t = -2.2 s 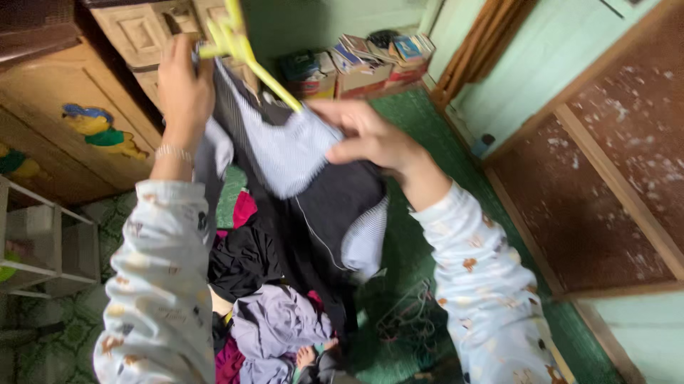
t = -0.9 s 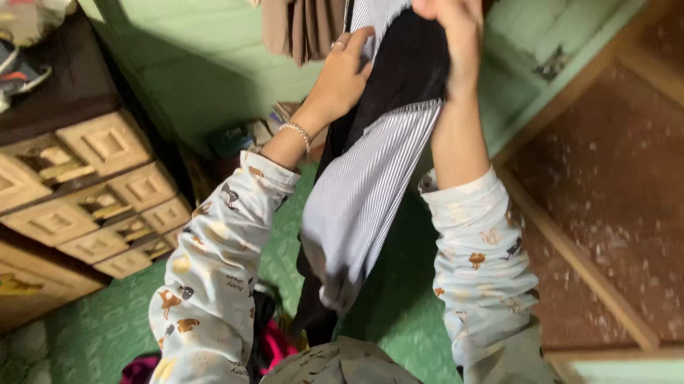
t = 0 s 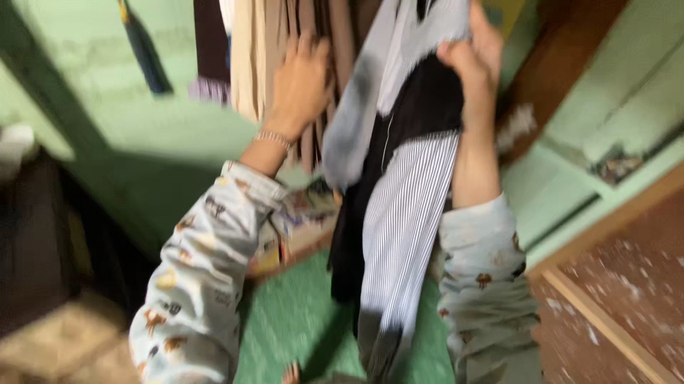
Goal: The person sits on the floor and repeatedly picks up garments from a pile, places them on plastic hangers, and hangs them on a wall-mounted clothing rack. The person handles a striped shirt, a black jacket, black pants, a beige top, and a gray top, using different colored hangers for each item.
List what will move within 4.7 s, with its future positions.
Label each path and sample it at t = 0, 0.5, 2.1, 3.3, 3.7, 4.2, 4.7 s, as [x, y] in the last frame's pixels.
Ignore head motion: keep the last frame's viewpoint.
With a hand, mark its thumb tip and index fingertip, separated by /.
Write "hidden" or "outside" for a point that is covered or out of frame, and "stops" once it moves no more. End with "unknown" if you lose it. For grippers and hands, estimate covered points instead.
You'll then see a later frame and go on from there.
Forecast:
black dress with striped sleeves: [401, 160] [374, 118] [383, 61] [310, 230] stops
left hand: [327, 76]/[326, 48] [313, 33]/[321, 10] outside [261, 215]/[260, 203] [197, 353]/[194, 340] outside unknown
right hand: [447, 49]/outside [422, 33]/outside outside [337, 192]/[342, 184] [309, 252]/[308, 247] outside outside

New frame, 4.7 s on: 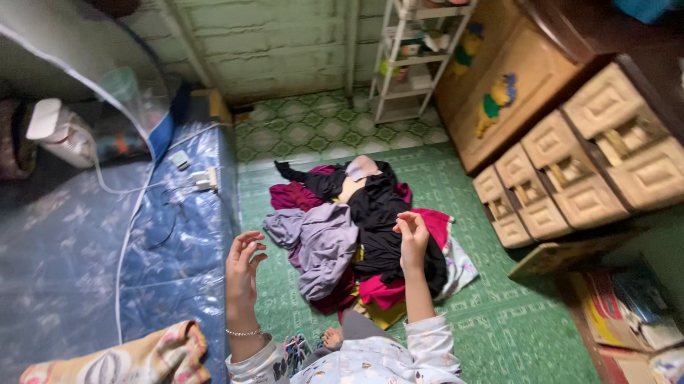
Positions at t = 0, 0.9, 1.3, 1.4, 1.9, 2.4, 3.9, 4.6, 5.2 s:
black zippered garment: [387, 235] [387, 235] [387, 235] [387, 235] [387, 235] [387, 235] [383, 233] [345, 260] [341, 246]
left hand: [253, 245]/[256, 234] [227, 101]/[233, 99] [294, 112]/[300, 112] [306, 120]/[312, 122] [322, 168]/[325, 170] [312, 183]/[315, 183] [311, 180]/[313, 179] [309, 214]/[323, 199] [314, 223]/[322, 217]
right hand: [400, 219]/[400, 216] [359, 146]/[359, 145] [365, 185]/[366, 185] [364, 192]/[365, 190] [325, 200]/[331, 196] [334, 199]/[340, 187] [338, 210]/[344, 212] [284, 240]/[290, 239] [319, 224]/[332, 219]

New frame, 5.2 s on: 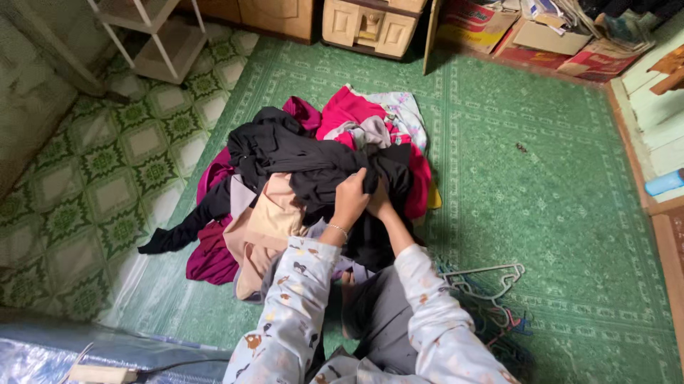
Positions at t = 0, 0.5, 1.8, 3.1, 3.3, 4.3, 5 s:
black zippered garment: [358, 197] [464, 157] [348, 222] [348, 301] [346, 298] [340, 312] [389, 305]
left hand: [362, 184]/[362, 166] [380, 190]/[348, 146] [208, 167]/[199, 161] [316, 308]/[311, 299] [306, 293]/[305, 287] [308, 333]/[312, 286] [308, 301]/[321, 306]
right hand: [359, 184]/[366, 158] [476, 134]/[484, 118] [503, 176]/[511, 161] [443, 262]/[446, 254] [388, 283]/[391, 264] [367, 323]/[375, 310] [447, 338]/[437, 316]

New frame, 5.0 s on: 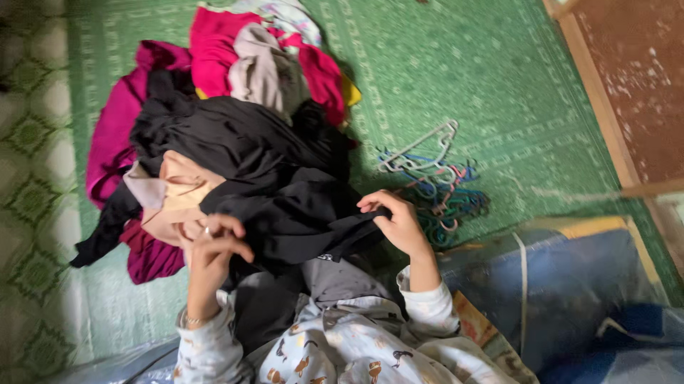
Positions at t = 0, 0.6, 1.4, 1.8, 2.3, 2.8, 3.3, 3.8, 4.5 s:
black zippered garment: [305, 219] [351, 208] [353, 205] [349, 208] [343, 204] [316, 214] [304, 217] [256, 226] [297, 219]
pale green plastic hanger: [440, 219] [440, 219] [440, 215] [451, 219] [507, 206] [380, 244] [369, 250] [326, 259] [253, 221]
pink plastic hanger: [425, 194] [425, 194] [425, 194] [425, 194] [460, 201] [334, 253] [325, 249] [372, 256] [364, 194]
left hand: [235, 250]/[246, 249] [315, 194]/[321, 197] [319, 186]/[323, 189] [319, 186]/[323, 189] [278, 203]/[293, 188] [243, 229]/[236, 187] [229, 240]/[226, 206] [306, 242]/[310, 225] [237, 223]/[227, 213]
right hand: [379, 220]/[363, 206] [394, 228]/[398, 220] [428, 240]/[435, 233] [464, 227]/[461, 223] [571, 202]/[569, 216] [448, 227]/[459, 233] [436, 254]/[442, 244] [313, 240]/[318, 232] [342, 216]/[329, 182]

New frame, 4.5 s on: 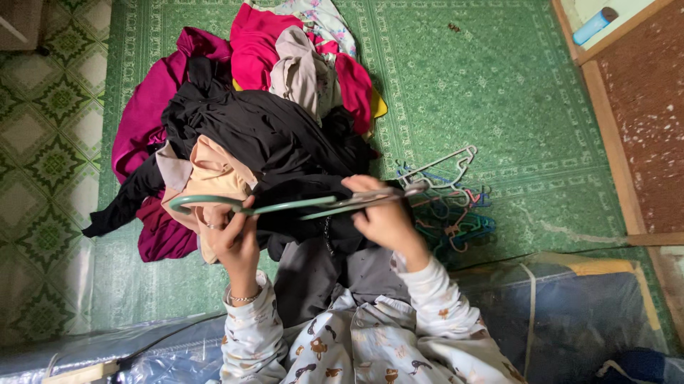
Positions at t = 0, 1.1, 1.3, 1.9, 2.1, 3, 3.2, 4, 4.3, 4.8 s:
black zippered garment: [315, 213] [320, 218] [325, 216] [332, 216] [332, 211] [315, 241] [323, 234] [320, 226] [317, 220] [326, 220]
pale green plastic hanger: [289, 205] [287, 208] [303, 210] [371, 185] [396, 173] [393, 190] [419, 178] [388, 193] [391, 191] [362, 194]
pink plastic hanger: [383, 195] [460, 216] [460, 216] hidden hidden hidden hidden hidden hidden hidden
left hand: [256, 213]/[249, 202] [256, 215]/[251, 203] [274, 221]/[275, 203] [273, 210]/[262, 184] [260, 217]/[251, 206] [271, 300]/[260, 281] [281, 293]/[256, 265] [272, 221]/[270, 199] [280, 242]/[273, 214] [282, 228]/[275, 218]
right hand: [357, 216]/[349, 181] [360, 215]/[361, 200] [348, 229]/[349, 215] [387, 184]/[398, 179] [417, 175]/[429, 168] [423, 184]/[417, 171] [448, 172]/[448, 157] [414, 194]/[411, 185] [418, 189]/[414, 177] [391, 193]/[389, 178]

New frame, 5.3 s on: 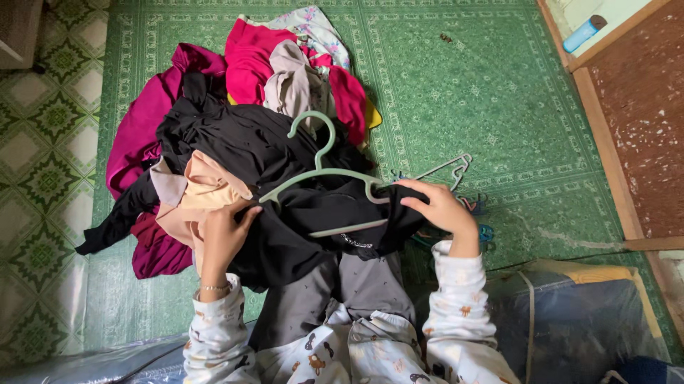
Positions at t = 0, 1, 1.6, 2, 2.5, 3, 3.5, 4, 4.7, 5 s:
black zippered garment: [321, 235] [324, 264] [332, 247] [316, 246] [305, 246] [304, 251] stops
left hand: [260, 207]/[251, 202] [225, 219]/[219, 208] [273, 196]/[266, 178] [344, 269]/[323, 272] [341, 277]/[322, 284] [342, 276]/[322, 287] [342, 281]/[330, 293] [338, 278]/[326, 290] [344, 277]/[325, 283] [345, 279]/[324, 291]
right hand: [402, 202]/[398, 181] [419, 241]/[427, 225] [406, 207]/[411, 192] [337, 247]/[331, 228] [332, 257]/[337, 261] [337, 259]/[336, 263] [345, 268]/[340, 269] [343, 270]/[335, 270] [346, 270]/[337, 268] [346, 271]/[339, 266]

